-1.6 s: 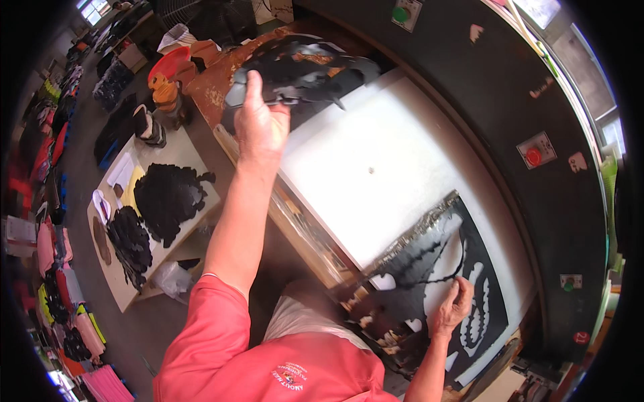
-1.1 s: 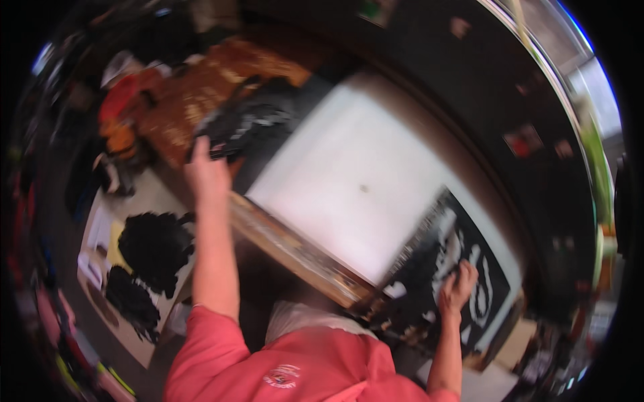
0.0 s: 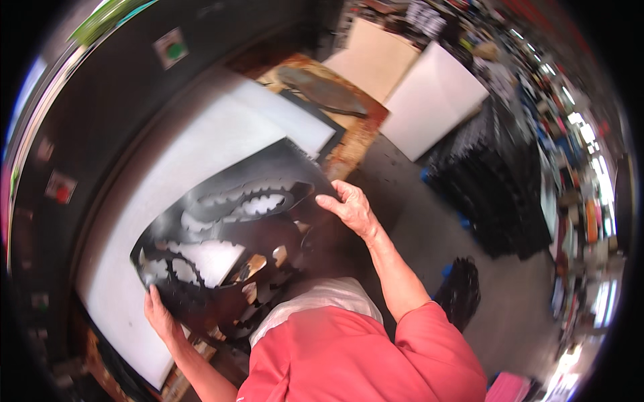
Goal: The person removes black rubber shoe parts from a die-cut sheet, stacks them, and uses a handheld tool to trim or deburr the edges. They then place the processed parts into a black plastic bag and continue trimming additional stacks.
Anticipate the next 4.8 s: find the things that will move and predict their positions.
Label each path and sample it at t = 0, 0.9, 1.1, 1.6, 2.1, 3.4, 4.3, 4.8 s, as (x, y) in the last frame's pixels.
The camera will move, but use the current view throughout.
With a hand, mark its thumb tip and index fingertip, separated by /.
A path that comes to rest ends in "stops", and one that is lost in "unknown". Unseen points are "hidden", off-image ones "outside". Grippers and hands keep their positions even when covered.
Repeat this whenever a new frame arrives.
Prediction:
black die-cut rubber sheet with holes: (233, 241) (461, 290) (490, 302) (489, 343) (510, 327) (421, 390) stops
left hand: (150, 285)/(158, 280) (413, 255)/(417, 249) (458, 266)/(459, 262) (505, 313)/(506, 314) (510, 297)/(505, 298) (402, 324)/(395, 322) (352, 335)/(347, 334) (302, 371)/(303, 367)
right hand: (318, 202)/(323, 196) (452, 323)/(449, 323) (477, 340)/(473, 338) (500, 383)/(491, 383) (538, 339)/(531, 348) (435, 303)/(432, 304) (357, 271)/(358, 268) outside

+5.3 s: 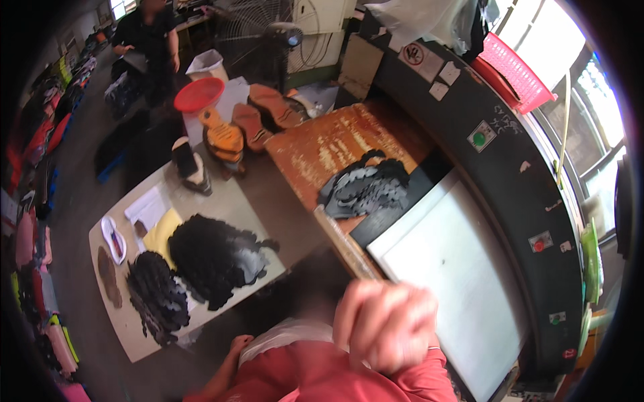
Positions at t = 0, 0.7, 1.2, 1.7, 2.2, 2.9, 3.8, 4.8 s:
left hand: (252, 339)/(253, 339) (250, 327)/(251, 327) (257, 321)/(257, 325) (258, 312)/(258, 312) (262, 306)/(261, 305) (254, 336)/(254, 336) (285, 369)/(290, 364) outside
right hand: (385, 343)/(377, 347) (455, 81)/(446, 82) (441, 68)/(440, 70) (380, 69)/(381, 69) (317, 79)/(319, 76) (241, 172)/(234, 163) (239, 311)/(239, 309) outside

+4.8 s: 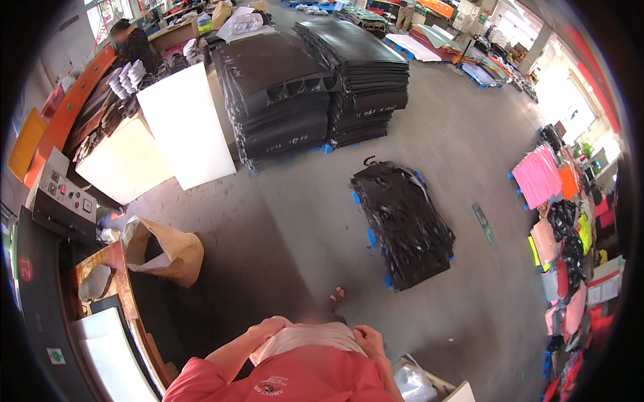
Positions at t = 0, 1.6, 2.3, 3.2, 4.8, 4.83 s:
left hand: (287, 324)/(289, 328) (483, 101)/(487, 56) unknown
right hand: (354, 331)/(355, 328) (328, 358)/(327, 359) outside unknown

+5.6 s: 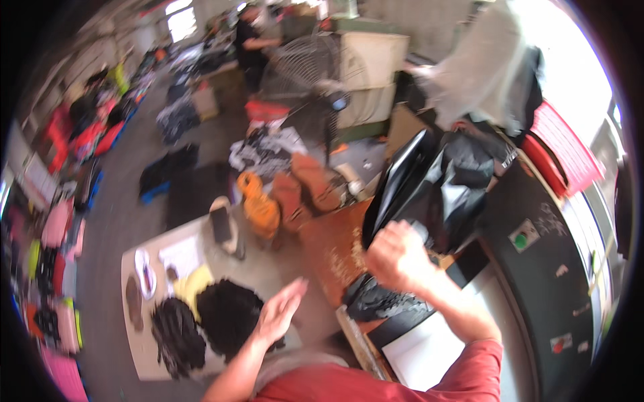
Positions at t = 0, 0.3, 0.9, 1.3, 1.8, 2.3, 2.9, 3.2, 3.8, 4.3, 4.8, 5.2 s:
black plastic bag: (433, 191) (263, 294) (157, 354) (143, 374) (133, 386) (140, 388) (137, 377) (130, 363) (117, 371) (120, 371) (131, 373) (132, 367)
left hand: (296, 298)/(301, 287) (278, 308)/(281, 308) (194, 353)/(194, 345) (129, 363)/(138, 359) (138, 381)/(146, 381) (152, 401)/(142, 395) (145, 400)/(141, 389) (124, 392)/(123, 387) (119, 374)/(115, 364) (123, 382)/(118, 373) (137, 391)/(139, 386) (132, 376)/(133, 370)
right hand: (369, 256)/(384, 259) (276, 370)/(280, 366) (190, 346)/(188, 317) (196, 366)/(195, 358) (158, 386)/(160, 382) (173, 395)/(172, 394) (162, 342)/(158, 338) (126, 311)/(125, 305) (140, 349)/(129, 342) (139, 365)/(140, 354) (149, 335)/(144, 329) (144, 358)/(147, 346)

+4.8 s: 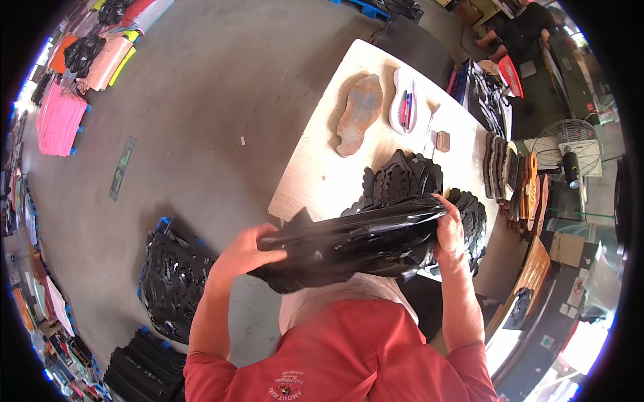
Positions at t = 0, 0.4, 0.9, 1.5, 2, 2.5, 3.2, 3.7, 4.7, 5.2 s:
stack of black rubber shoe parts: (521, 305) (521, 305) (521, 305) (521, 305) (521, 305) (521, 305) (521, 305) (518, 302) (519, 311) (540, 307)
black plastic bag: (347, 244) (335, 226) (337, 185) (344, 187) (344, 175) (352, 171) stops
left hand: (275, 249)/(276, 237) (258, 207)/(265, 195) (278, 198)/(287, 193) (277, 198)/(271, 192) (340, 205)/(341, 189) (362, 201)/(367, 189) (514, 294)/(516, 284) (510, 299)/(516, 288) (511, 313)/(514, 309) (546, 306)/(545, 287)
right hand: (431, 212)/(422, 195) (401, 237)/(392, 209) (395, 160)/(407, 137) (342, 214)/(346, 207) (360, 144)/(367, 137) (417, 231)/(419, 225) (504, 329)/(507, 329) (506, 314)/(527, 292) (512, 318)/(516, 310) (537, 314)/(539, 304)

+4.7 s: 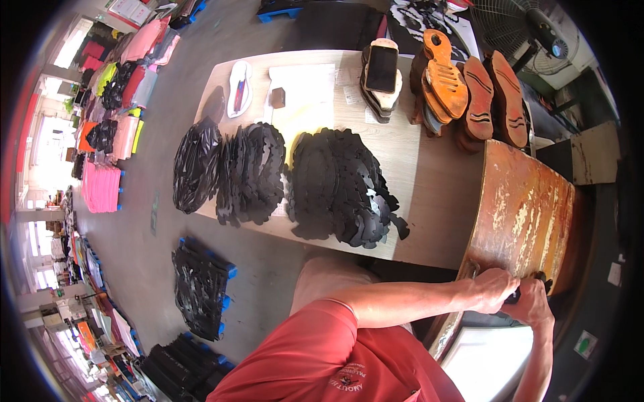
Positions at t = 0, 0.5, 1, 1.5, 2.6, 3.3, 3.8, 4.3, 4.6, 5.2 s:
stack of black rubber shoe parts: (517, 291) (504, 289) (312, 160) (320, 172) (299, 192) (354, 170) (430, 171) (425, 178) (402, 196) (354, 189)
left hand: (496, 298)/(503, 290) (499, 289)/(508, 236) (308, 165)/(308, 157) (316, 166)/(315, 159) (279, 214)/(303, 179) (336, 220)/(373, 188) (404, 176)/(438, 163) (398, 163)/(453, 161) (359, 182)/(410, 158) (307, 210)/(348, 173)
right hand: (501, 306)/(513, 290) (498, 308)/(513, 279) (312, 181)/(331, 173) (317, 183)/(341, 158) (289, 213)/(320, 188) (327, 192)/(403, 158) (562, 290)/(583, 272) outside/(529, 401) outside (476, 392)/(487, 374)

